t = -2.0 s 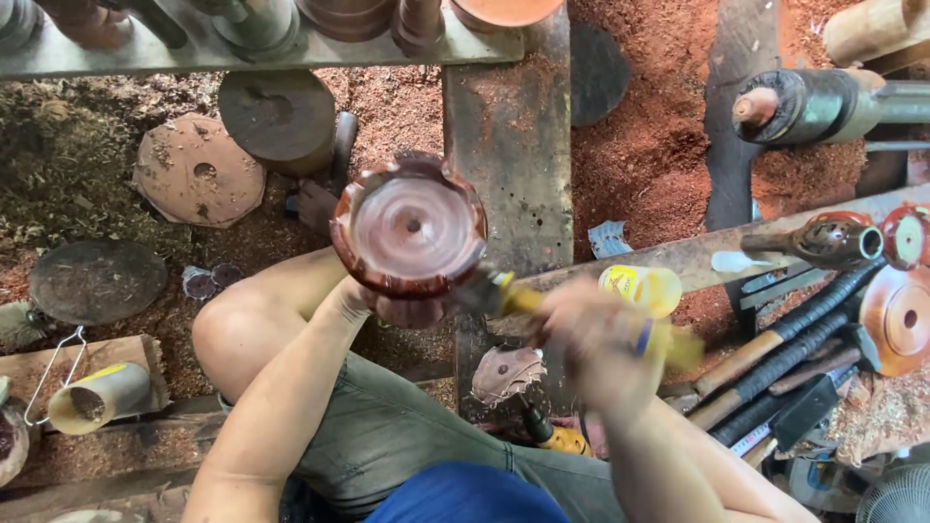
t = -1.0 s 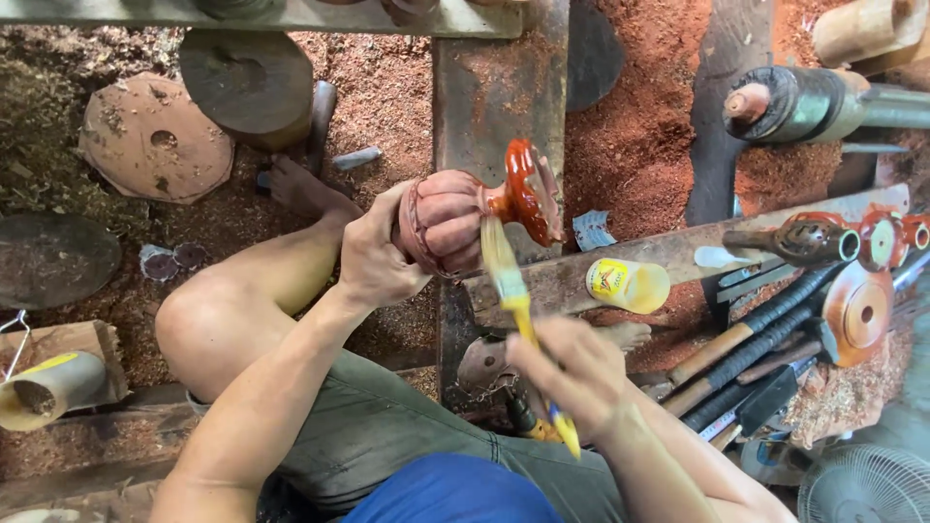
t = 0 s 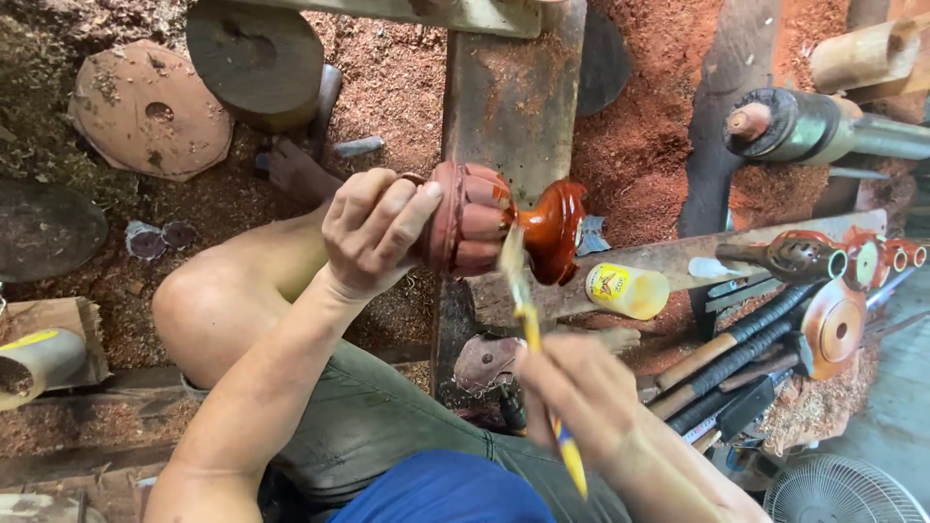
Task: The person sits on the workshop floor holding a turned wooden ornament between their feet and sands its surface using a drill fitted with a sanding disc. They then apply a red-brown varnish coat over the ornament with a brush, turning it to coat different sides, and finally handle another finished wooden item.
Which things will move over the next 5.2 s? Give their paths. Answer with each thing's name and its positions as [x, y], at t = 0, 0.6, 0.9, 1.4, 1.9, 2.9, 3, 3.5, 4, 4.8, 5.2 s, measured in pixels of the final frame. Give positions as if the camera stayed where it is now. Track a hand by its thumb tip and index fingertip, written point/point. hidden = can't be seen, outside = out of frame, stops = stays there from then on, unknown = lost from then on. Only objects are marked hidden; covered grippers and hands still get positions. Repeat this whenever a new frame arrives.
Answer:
turned wooden ornament: [494, 222] [482, 198] [478, 206] [457, 192] [404, 245] [367, 293] [402, 280] [449, 335] [472, 323] [478, 318] [481, 318]
yellow-handled paintbrush: [539, 356] [577, 362] [554, 345] [502, 382] [614, 302] [533, 478] [540, 472] [715, 372] [649, 442] [739, 432] [698, 430]
left hand: [443, 220]/[436, 182] [466, 227]/[418, 160] [462, 241]/[419, 161] [448, 267]/[446, 222] [401, 220]/[444, 173] [354, 226]/[420, 244] [372, 227]/[445, 236] [413, 285]/[450, 270] [410, 312]/[437, 294] [425, 320]/[451, 291] [441, 328]/[467, 301]
right hand: [544, 365]/[535, 345] [566, 362]/[575, 356] [545, 349]/[557, 342] [493, 401]/[496, 374] [584, 299]/[586, 278] [537, 508]/[546, 505] [573, 518]/[575, 507] [722, 407]/[706, 385] [657, 498]/[676, 492] [761, 459]/[741, 442] [738, 437]/[718, 426]

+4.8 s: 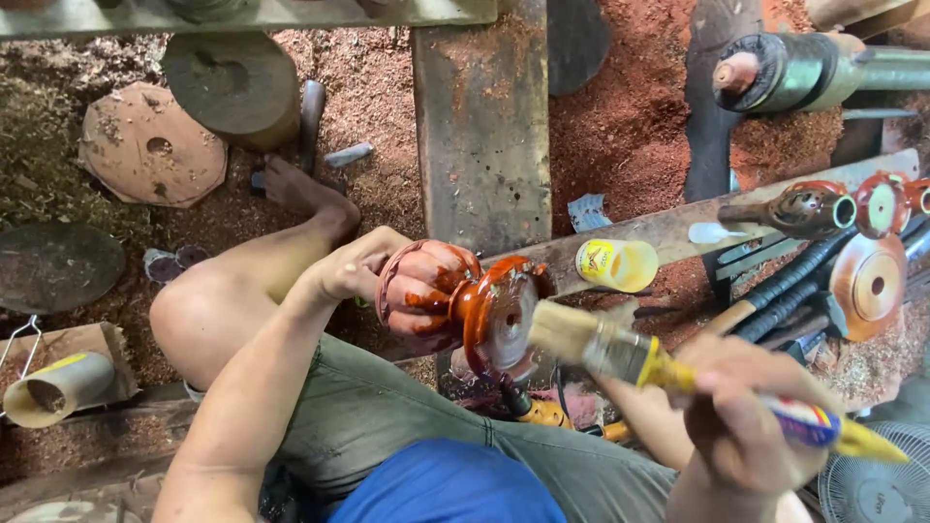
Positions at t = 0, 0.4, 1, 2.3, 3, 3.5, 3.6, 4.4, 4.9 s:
turned wooden ornament: [458, 305] [457, 303] [476, 225] [442, 196] [425, 174] [453, 184] [462, 199] [482, 227] [483, 227]
yellow-handled paintbrush: [705, 382] [665, 385] [543, 364] [697, 312] [700, 313] [716, 325] [706, 342] [638, 273] [583, 269]
left hand: [405, 312]/[431, 282] [416, 316]/[443, 288] [409, 262]/[431, 228] [426, 287]/[451, 228] [421, 256]/[447, 242] [407, 257]/[419, 237] [409, 259]/[424, 241] [422, 271]/[439, 258] [423, 270]/[431, 248]
right hand: [727, 406]/[708, 392] [702, 386]/[684, 378] [543, 380]/[534, 362] [696, 301]/[710, 296] [686, 293]/[695, 301] [718, 320]/[716, 322] [691, 320]/[687, 329] [618, 275]/[632, 268] [584, 273]/[594, 266]

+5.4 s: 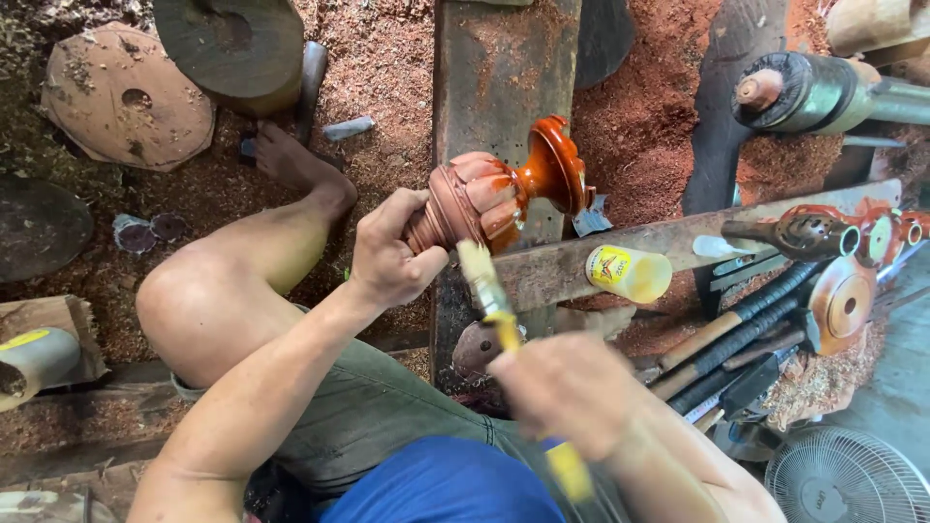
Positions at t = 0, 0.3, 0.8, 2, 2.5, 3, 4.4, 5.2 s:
turned wooden ornament: [494, 196] [497, 209] [505, 207] [500, 217] [502, 232] [496, 236] [508, 262] [510, 255]
yellow-handled paintbrush: [520, 363] [667, 280] [593, 323] [535, 308] [650, 290] [539, 416] [657, 328] [590, 423]
left hand: [433, 244]/[431, 202] [428, 248]/[432, 197] [432, 252]/[429, 200] [436, 257]/[447, 211] [421, 258]/[426, 222] [425, 262]/[419, 233] [426, 285]/[425, 295] [429, 283]/[426, 292]
right hand: [526, 402]/[503, 365] [650, 279]/[667, 281] [592, 324]/[617, 322] [512, 312]/[524, 319] [637, 298]/[653, 291] [531, 410]/[549, 428] [639, 349]/[656, 337] [591, 389]/[622, 393]

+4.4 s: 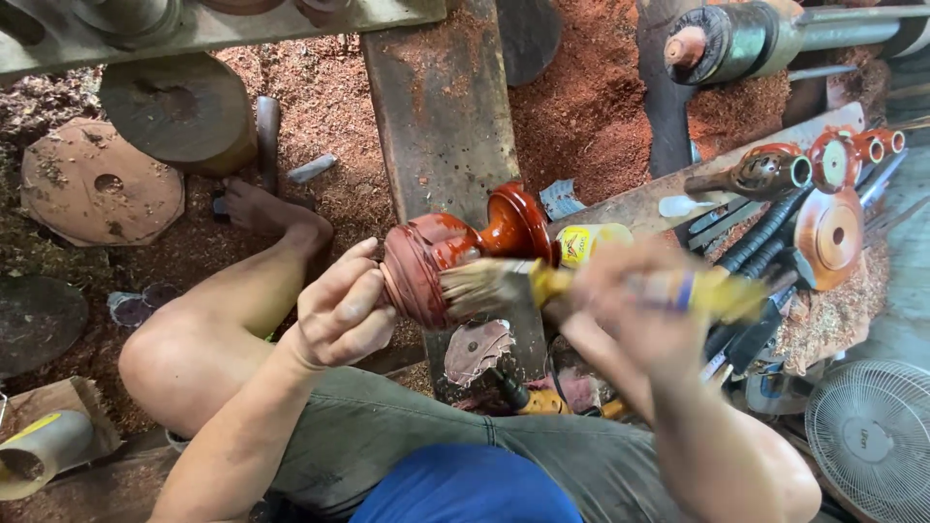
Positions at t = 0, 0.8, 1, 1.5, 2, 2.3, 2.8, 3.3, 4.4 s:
turned wooden ornament: [459, 259] [461, 252] [464, 257] [462, 253] [428, 259] [449, 222] [426, 193] [411, 173] [405, 227]
yellow-handled paintbrush: [596, 288] [527, 384] [592, 354] [534, 400] [489, 257] [510, 346] [483, 335] [540, 333] [535, 355]
left hand: [390, 297]/[386, 305] [393, 294]/[386, 302] [396, 291]/[392, 303] [398, 291]/[399, 295] [396, 283]/[396, 285] [388, 267]/[371, 253] [373, 253]/[352, 229] [371, 262]/[398, 240] [387, 302]/[413, 259]
right hand: [584, 311]/[597, 296] [528, 353]/[547, 349] [533, 336]/[553, 329] [537, 359]/[539, 372] [450, 239]/[475, 251] [483, 326]/[496, 335] [475, 339]/[483, 343] [519, 337]/[539, 326] [521, 383]/[519, 361]

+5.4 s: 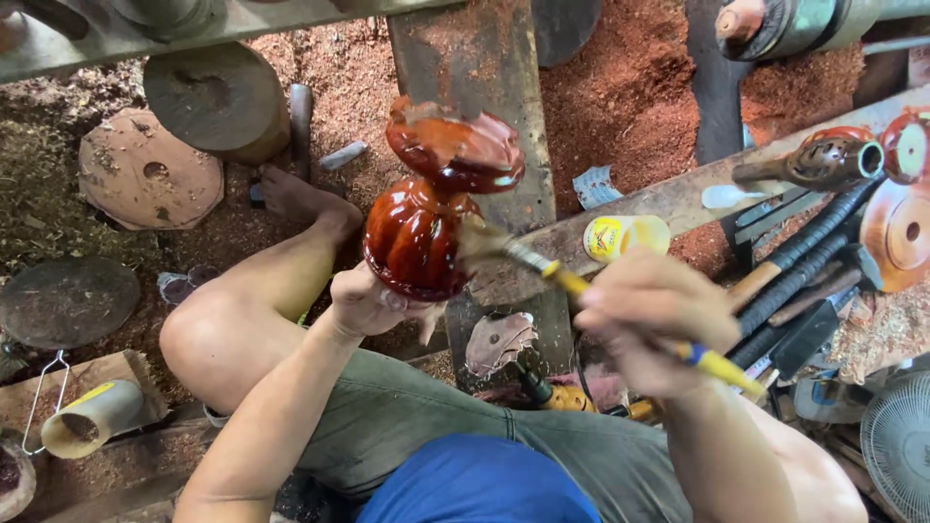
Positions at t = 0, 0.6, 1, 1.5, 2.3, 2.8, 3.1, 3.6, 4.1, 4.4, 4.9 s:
turned wooden ornament: [433, 208] [416, 223] [396, 219] [393, 215] [366, 216] [376, 195] [432, 240] [391, 302] [347, 411] [375, 442] [425, 436]
yellow-handled paintbrush: [610, 305] [622, 331] [496, 429] [548, 374] [476, 393] [581, 301] [535, 382] [621, 355] [573, 372] [591, 376] [604, 301]
left hand: [379, 280]/[444, 232] [341, 271]/[457, 231] [360, 273]/[460, 252] [328, 353]/[399, 346] [380, 246]/[432, 274] [379, 262]/[427, 270] [389, 264]/[435, 241] [348, 283]/[414, 249] [335, 294]/[409, 302] [373, 321]/[426, 364] [391, 355]/[447, 362]
right hand: [581, 322]/[595, 315] [584, 349]/[600, 344] [494, 468]/[502, 456] [572, 287]/[569, 273] [541, 296]/[540, 288] [575, 295]/[580, 279] [538, 421]/[533, 400] [655, 360]/[637, 366] [605, 357]/[606, 346] [604, 348]/[606, 343] [580, 323]/[587, 319]

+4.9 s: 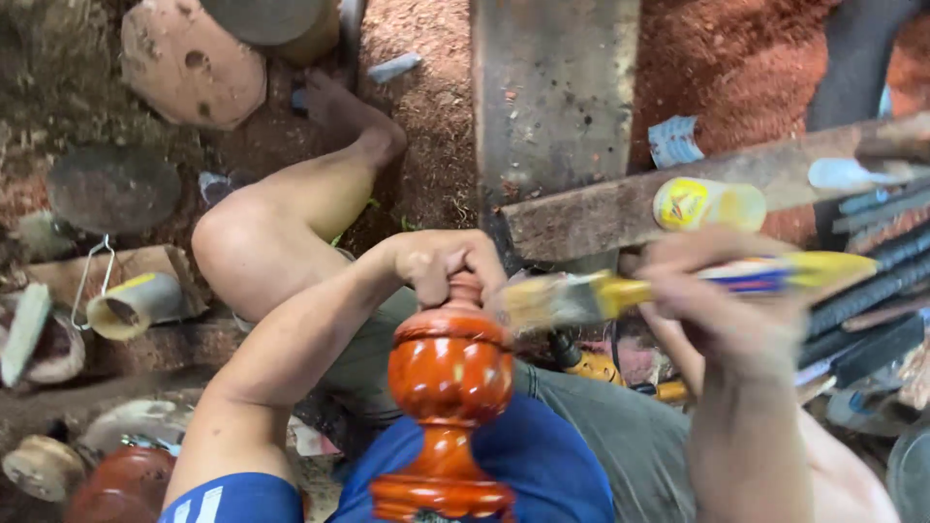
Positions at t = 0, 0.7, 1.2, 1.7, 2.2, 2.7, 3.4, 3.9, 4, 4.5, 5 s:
turned wooden ornament: [450, 395] [536, 243] [543, 198] [456, 97] [432, 64] [509, 111] [500, 126] [487, 145] [480, 157] [479, 160] [507, 208]
yellow-handled paintbrush: [676, 288] [563, 357] [582, 294] [898, 334] [762, 253] [778, 290] [615, 244] [664, 141] [662, 120] [582, 300] [598, 325]
left hand: [427, 309]/[483, 325] [487, 236]/[488, 207] [479, 218]/[468, 188] [400, 189]/[444, 167] [392, 164]/[453, 172] [447, 185]/[446, 188] [465, 171]/[462, 190] [472, 200]/[434, 171] [472, 203]/[432, 166] [468, 213]/[438, 164] [472, 281]/[497, 233]
right hand: [642, 309]/[651, 305] [567, 385]/[553, 362] [569, 327]/[563, 298] [906, 333]/[906, 341] [747, 238]/[754, 239] [786, 278]/[789, 285] [622, 231]/[631, 234] [642, 115]/[656, 129] [642, 96]/[657, 115] [570, 293]/[576, 294] [592, 340]/[588, 330]

